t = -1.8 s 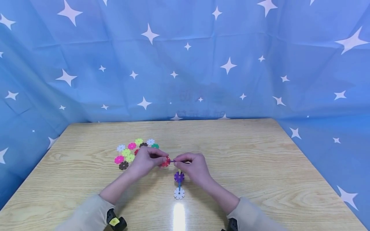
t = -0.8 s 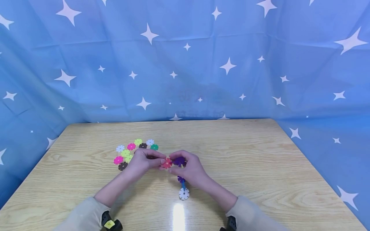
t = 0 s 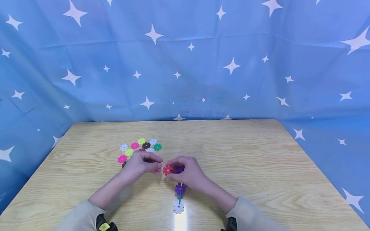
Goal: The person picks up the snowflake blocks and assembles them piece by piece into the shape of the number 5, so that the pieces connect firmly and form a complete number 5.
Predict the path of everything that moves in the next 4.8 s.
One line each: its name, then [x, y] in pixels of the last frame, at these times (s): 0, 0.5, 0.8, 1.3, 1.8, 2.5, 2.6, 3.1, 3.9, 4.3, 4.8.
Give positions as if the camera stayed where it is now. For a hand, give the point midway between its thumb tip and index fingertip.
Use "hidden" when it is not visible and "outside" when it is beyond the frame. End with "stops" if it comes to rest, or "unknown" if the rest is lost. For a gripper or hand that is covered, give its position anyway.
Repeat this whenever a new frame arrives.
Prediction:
multicolored snowflake block chain: [180, 189] [182, 190] [184, 188] [185, 182] [186, 182] [186, 182] [186, 182] [185, 184] [185, 186] [185, 189] [184, 186]
red snowflake block: [168, 169] [169, 170] [170, 169] [174, 164] [174, 164] [174, 165] [175, 165] [174, 165] [173, 168] [172, 170] [175, 166]
brown snowflake block: [124, 165] [124, 165] [127, 165] [127, 164] [127, 163] [138, 168] [142, 171] [162, 168] [166, 168] [166, 169] [169, 164]
left hand: [165, 164] [143, 156] [133, 162] [132, 165] [133, 166] [145, 170] [148, 170] [163, 169] [167, 170] [168, 171] [170, 165]
right hand: [171, 172] [173, 172] [173, 171] [177, 166] [177, 165] [177, 166] [178, 166] [178, 166] [176, 169] [175, 171] [177, 167]

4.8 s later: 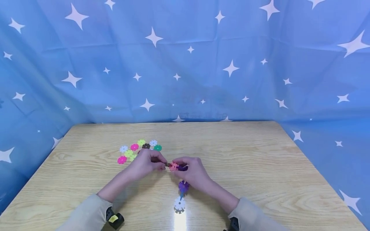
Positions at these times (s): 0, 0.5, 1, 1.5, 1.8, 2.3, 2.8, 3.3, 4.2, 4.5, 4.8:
multicolored snowflake block chain: [183, 187] [172, 190] [179, 188] [186, 191] [185, 190] [185, 189] [187, 190] [187, 190] [187, 191] [186, 192] [185, 193]
red snowflake block: [174, 167] [171, 167] [173, 167] [175, 170] [176, 171] [176, 171] [177, 172] [177, 172] [177, 174] stops
pink snowflake block: [122, 160] [122, 160] [122, 160] [122, 160] [122, 160] [123, 159] [122, 160] [128, 163] [157, 166] [161, 167] [162, 168]
left hand: [170, 166] [170, 162] [170, 164] [172, 168] [158, 164] [128, 159] [129, 162] [136, 166] [162, 165] [165, 165] [167, 167]

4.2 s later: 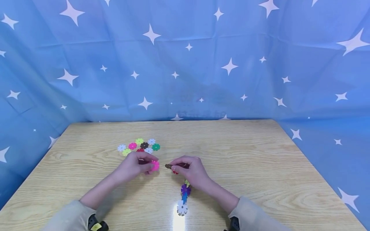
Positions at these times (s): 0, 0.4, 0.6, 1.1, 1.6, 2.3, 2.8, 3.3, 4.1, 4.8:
multicolored snowflake block chain: [186, 190] [185, 191] [183, 192] [186, 193] [184, 194] [184, 195] [174, 197] [168, 200] [175, 201] [175, 202]
red snowflake block: [175, 173] [175, 173] [174, 175] [176, 176] [175, 177] [174, 177] [173, 174] [175, 177] [179, 180] [178, 181]
pink snowflake block: [155, 166] [159, 166] [161, 168] [163, 169] [161, 170] [161, 170] [163, 162] [168, 164] [173, 164] [171, 165]
left hand: [160, 164] [163, 164] [165, 166] [168, 166] [167, 168] [167, 167] [166, 160] [169, 161] [159, 157] [137, 157]

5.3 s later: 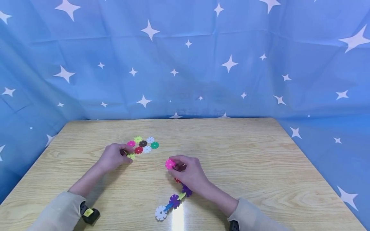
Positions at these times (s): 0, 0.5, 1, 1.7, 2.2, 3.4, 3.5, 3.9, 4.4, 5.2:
multicolored snowflake block chain: [175, 201] [175, 201] [176, 197] [176, 197] [174, 198] [170, 197] stops
pink snowflake block: [170, 164] [169, 164] [174, 161] [174, 161] [174, 161] [175, 159] [175, 159] [175, 160] [178, 162] [182, 163]
yellow snowflake block: [131, 156] [131, 164] [144, 168] [162, 165] [166, 163] [169, 161] [169, 161] [168, 162] [167, 163] [171, 164]
left hand: [137, 158] [139, 167] [148, 167] [164, 166] [168, 166] [171, 164] [171, 164] [172, 164] [166, 164] [130, 150]

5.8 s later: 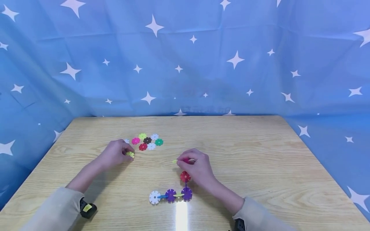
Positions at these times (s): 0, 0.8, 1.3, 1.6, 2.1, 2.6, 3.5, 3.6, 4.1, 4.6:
multicolored snowflake block chain: [171, 196] [170, 194] [170, 194] [171, 192] [170, 194] [169, 196] [167, 194] [170, 195] [175, 196] [178, 195]
yellow snowflake block: [131, 154] [136, 158] [157, 162] [163, 162] [170, 161] [170, 163] [165, 163] [166, 165] [171, 163] [174, 162]
left hand: [138, 157] [141, 158] [161, 161] [168, 161] [174, 160] [174, 161] [168, 161] [169, 162] [170, 160] [136, 143]
right hand: [181, 163] [184, 162] [184, 162] [184, 161] [183, 162] [183, 163] [172, 164] [172, 166] [176, 165] [178, 165]

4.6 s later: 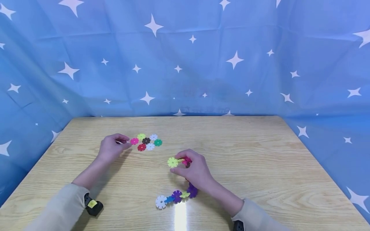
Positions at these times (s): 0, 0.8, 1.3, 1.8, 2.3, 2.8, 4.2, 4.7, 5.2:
multicolored snowflake block chain: [177, 196] [175, 199] [178, 202] [178, 203] [179, 203] [179, 205] [178, 204] [180, 208] [180, 202]
pink snowflake block: [187, 162] [185, 163] [186, 164] [185, 166] [184, 166] [183, 169] [180, 167] [181, 169] [182, 165]
yellow snowflake block: [180, 161] [178, 162] [179, 164] [178, 166] [178, 165] [176, 168] [174, 167] [174, 170] [175, 166]
yellow snowflake block: [173, 162] [170, 164] [172, 165] [170, 168] [171, 168] [169, 171] [167, 171] [166, 174] [168, 170]
white snowflake block: [123, 143] [123, 143] [120, 152] [139, 160] [160, 164] [161, 169] [158, 169] [158, 171] [161, 168]
left hand: [134, 143] [129, 144] [127, 153] [142, 159] [162, 164] [163, 168] [160, 170] [161, 172] [164, 169]
right hand: [177, 165] [175, 166] [176, 168] [175, 171] [175, 171] [173, 174] [171, 173] [170, 176] [172, 172]

